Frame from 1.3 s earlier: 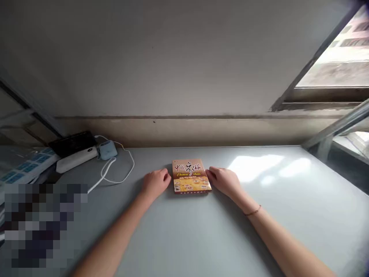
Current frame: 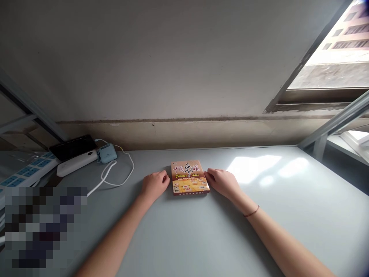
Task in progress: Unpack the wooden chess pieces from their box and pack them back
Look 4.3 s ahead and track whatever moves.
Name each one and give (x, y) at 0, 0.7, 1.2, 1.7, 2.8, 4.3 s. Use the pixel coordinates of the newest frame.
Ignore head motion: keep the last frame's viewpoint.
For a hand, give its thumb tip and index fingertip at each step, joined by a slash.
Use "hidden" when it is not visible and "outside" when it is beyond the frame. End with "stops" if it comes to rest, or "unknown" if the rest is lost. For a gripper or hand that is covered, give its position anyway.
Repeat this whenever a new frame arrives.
printed cardboard box lid: (189, 177) (189, 177) (185, 171) (161, 164) (153, 177) (144, 184)
chess box tray: hidden hidden (196, 186) (189, 178) (188, 178) (182, 185)
left hand: (165, 176)/(165, 182) (179, 182)/(182, 178) (188, 188)/(180, 172) (159, 171)/(155, 167) (168, 178)/(172, 174) (169, 172)/(170, 172)
right hand: (206, 172)/(213, 182) (205, 171)/(201, 181) (204, 172)/(196, 167) (205, 173)/(202, 168) (204, 176)/(199, 172) (198, 183)/(193, 179)

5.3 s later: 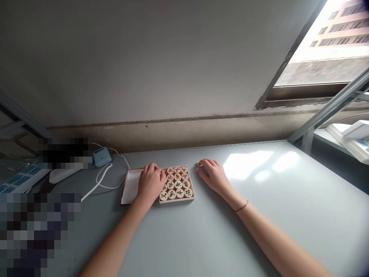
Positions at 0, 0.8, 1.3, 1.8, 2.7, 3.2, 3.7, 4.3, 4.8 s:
left hand: (162, 171)/(163, 173) (162, 171)/(163, 174) (170, 175)/(170, 178) (168, 173)/(170, 173) (159, 173)/(162, 173) (160, 170)/(163, 166) (163, 168)/(164, 172) (169, 170)/(168, 174) (171, 169)/(169, 173)
right hand: (200, 167)/(198, 165) (201, 169)/(198, 165) (189, 180)/(187, 171) (198, 169)/(195, 166) (201, 167)/(199, 165) (200, 158)/(197, 156) (200, 158)/(197, 156) (187, 165)/(186, 162) (187, 165)/(185, 163)

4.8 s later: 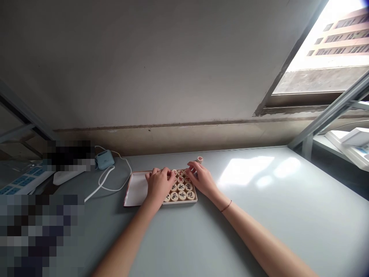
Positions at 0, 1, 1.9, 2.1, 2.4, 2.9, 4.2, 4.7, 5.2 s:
round wooden chess piece: hidden (211, 154) (208, 161) (208, 163) (208, 163) hidden hidden hidden hidden
round wooden chess piece: hidden (170, 168) (193, 162) (211, 155) (212, 162) (206, 159) stops
round wooden chess piece: hidden hidden hidden hidden hidden hidden (187, 171) (210, 159) (213, 161)
left hand: (172, 172)/(171, 177) (169, 168)/(169, 165) (178, 176)/(178, 169) (162, 169)/(165, 167) (158, 172)/(163, 168) (161, 172)/(164, 170) (185, 172)/(183, 172) (182, 172)/(182, 168) (185, 176)/(186, 166)
right hand: (188, 169)/(187, 167) (210, 156)/(210, 155) (193, 164)/(193, 163) (210, 155)/(210, 156) (209, 164)/(208, 162) (208, 163)/(205, 160) (188, 175)/(185, 167) (210, 162)/(209, 156) (196, 168)/(196, 164)

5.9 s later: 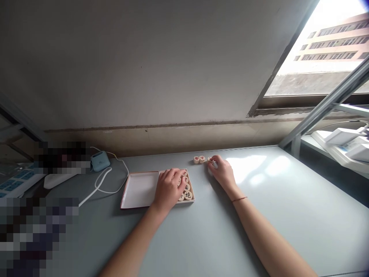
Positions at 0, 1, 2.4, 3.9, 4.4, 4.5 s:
round wooden chess piece: hidden hidden (187, 170) (213, 161) hidden hidden
round wooden chess piece: hidden hidden hidden (180, 175) (215, 160) (215, 160)
left hand: (182, 177)/(186, 172) (166, 175)/(166, 180) (183, 170)/(182, 171) (182, 178)/(185, 168) (175, 175)/(179, 169) (175, 174)/(179, 169)
right hand: (210, 163)/(211, 162) (197, 167)/(193, 162) (186, 175)/(184, 169) (180, 177)/(179, 172) (215, 161)/(215, 160) (214, 162)/(213, 160)

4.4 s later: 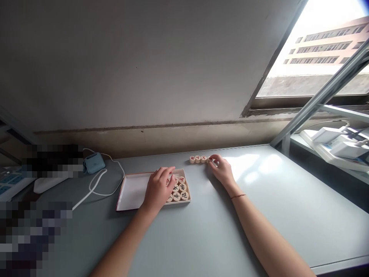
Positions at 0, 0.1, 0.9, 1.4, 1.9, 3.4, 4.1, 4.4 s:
round wooden chess piece: hidden hidden hidden hidden (172, 176) (195, 167) hidden hidden
round wooden chess piece: hidden hidden hidden hidden hidden (174, 175) (195, 167) (195, 167)
left hand: (171, 175)/(176, 169) (171, 175)/(175, 169) (161, 181)/(163, 182) (161, 179)/(164, 179) (176, 177)/(174, 176) (173, 174)/(172, 175) (165, 172)/(167, 172) (163, 174)/(166, 177)
right hand: (210, 160)/(210, 159) (210, 162)/(209, 159) (198, 165)/(194, 162) (193, 168)/(190, 165) (175, 184)/(170, 178) (179, 181)/(175, 178) (197, 170)/(194, 168) (196, 169)/(194, 167)

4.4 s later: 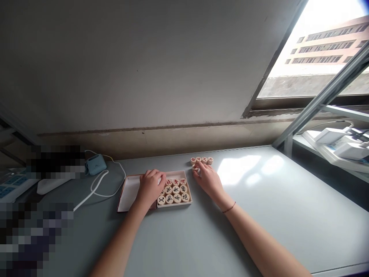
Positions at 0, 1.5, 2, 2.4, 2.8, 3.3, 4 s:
round wooden chess piece: hidden (170, 172) (195, 166) (203, 168) (202, 167) (202, 165) (200, 164)
left hand: (164, 176)/(166, 179) (171, 175)/(171, 168) (182, 178)/(182, 171) (194, 173)/(191, 165) (195, 171)/(195, 166) (196, 169)/(194, 165) (171, 171)/(168, 181)
right hand: (197, 171)/(195, 168) (201, 169)/(202, 170) (194, 171)/(192, 169) (203, 170)/(201, 167) (204, 170)/(202, 167) (204, 169)/(202, 166) (187, 175)/(186, 174)

